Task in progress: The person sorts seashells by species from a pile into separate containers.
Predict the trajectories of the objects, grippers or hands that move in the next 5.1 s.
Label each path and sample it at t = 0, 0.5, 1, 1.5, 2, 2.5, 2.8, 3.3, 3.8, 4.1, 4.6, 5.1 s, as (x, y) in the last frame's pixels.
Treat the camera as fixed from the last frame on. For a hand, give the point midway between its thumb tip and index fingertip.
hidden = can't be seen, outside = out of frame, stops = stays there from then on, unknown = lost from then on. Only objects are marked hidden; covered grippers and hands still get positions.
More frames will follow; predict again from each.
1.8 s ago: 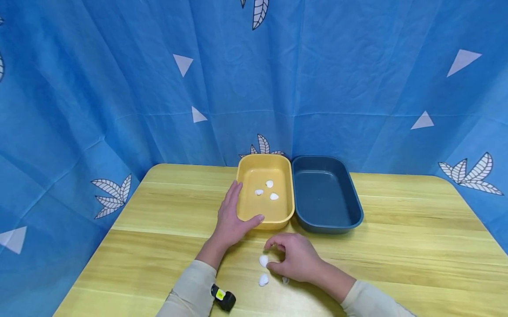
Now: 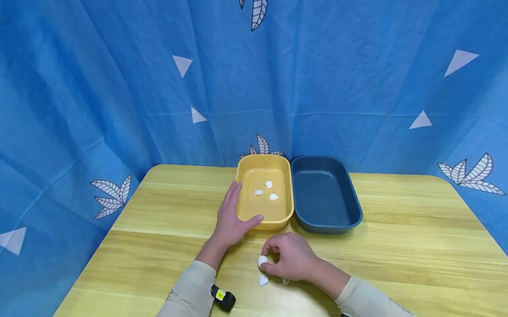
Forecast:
white clam shell: (262, 262) (266, 255) (272, 238) (275, 211) (267, 190) (260, 183) (258, 181) (256, 183) (253, 201) stops
right hand: (264, 261) (267, 255) (274, 239) (277, 212) (269, 191) (263, 183) (261, 182) (259, 184) (258, 185) (259, 184) (263, 183) (267, 197)

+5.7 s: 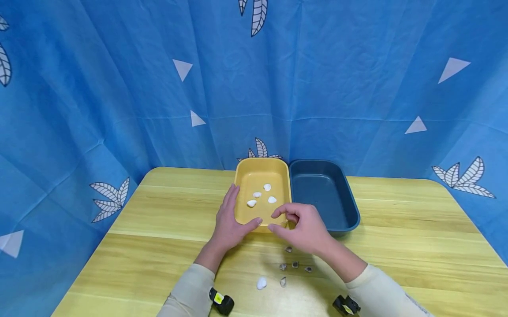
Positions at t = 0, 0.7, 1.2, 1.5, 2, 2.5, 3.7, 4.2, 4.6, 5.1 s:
white clam shell: (261, 283) (261, 283) (261, 283) (261, 281) (261, 282) (262, 279) (273, 216) (271, 192) (267, 183) (265, 179)
right hand: (272, 222) (266, 265) (263, 280) (265, 278) (265, 280) (265, 278) (276, 217) (274, 192) (270, 183) (267, 180)

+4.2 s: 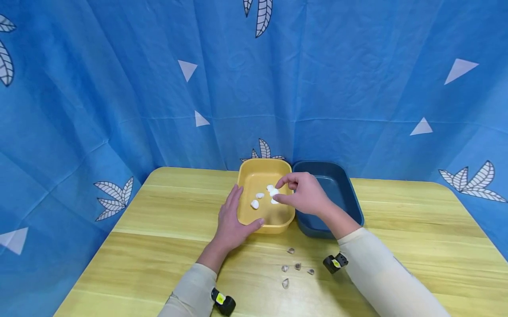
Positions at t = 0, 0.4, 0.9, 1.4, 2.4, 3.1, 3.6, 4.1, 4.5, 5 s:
white clam shell: (274, 193) (270, 184) (268, 180) (266, 184) (260, 194) stops
right hand: (277, 193) (273, 185) (270, 181) (269, 185) (269, 184) (276, 195) (284, 211) (288, 234) (289, 249) (291, 254)

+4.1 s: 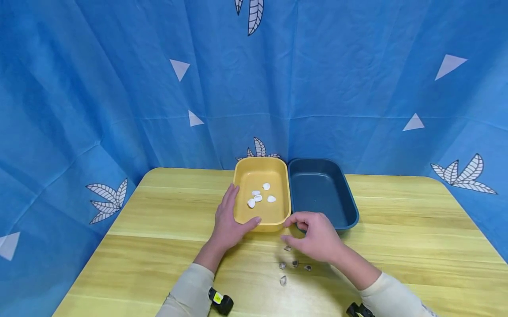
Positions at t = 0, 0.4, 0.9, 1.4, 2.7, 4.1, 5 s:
small brown conch shell: (287, 248) (287, 248) (287, 248) (287, 248) (287, 251) (300, 182) (301, 182)
right hand: (285, 232) (286, 246) (288, 251) (290, 249) (292, 250) (304, 184) (305, 183)

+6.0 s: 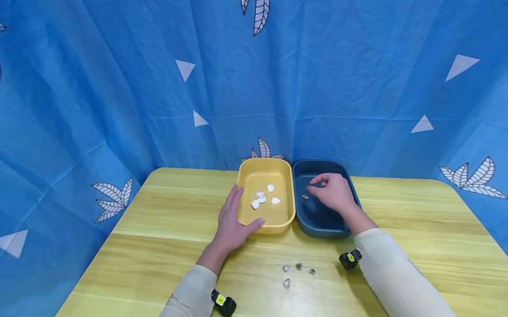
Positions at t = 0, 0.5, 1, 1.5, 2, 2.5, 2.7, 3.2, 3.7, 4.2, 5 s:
right hand: (310, 186) (310, 200) (316, 223) (316, 247) (314, 268) (312, 269) (313, 269) (313, 271) (314, 270) (312, 269) (316, 265)

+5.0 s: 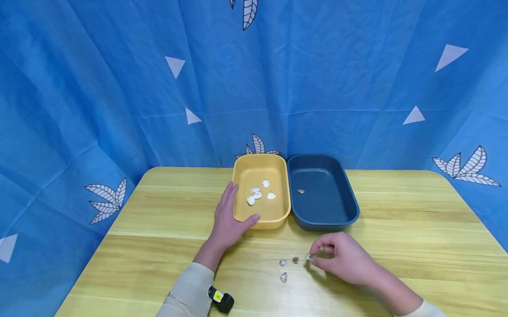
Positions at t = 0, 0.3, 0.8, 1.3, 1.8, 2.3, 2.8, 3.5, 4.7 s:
small brown conch shell: (309, 257) (314, 242) (316, 212) (311, 198) (303, 190) (303, 189) (303, 203) stops
right hand: (312, 259) (315, 243) (318, 214) (313, 199) (307, 190) (306, 190) (305, 191) (305, 188) (302, 226)

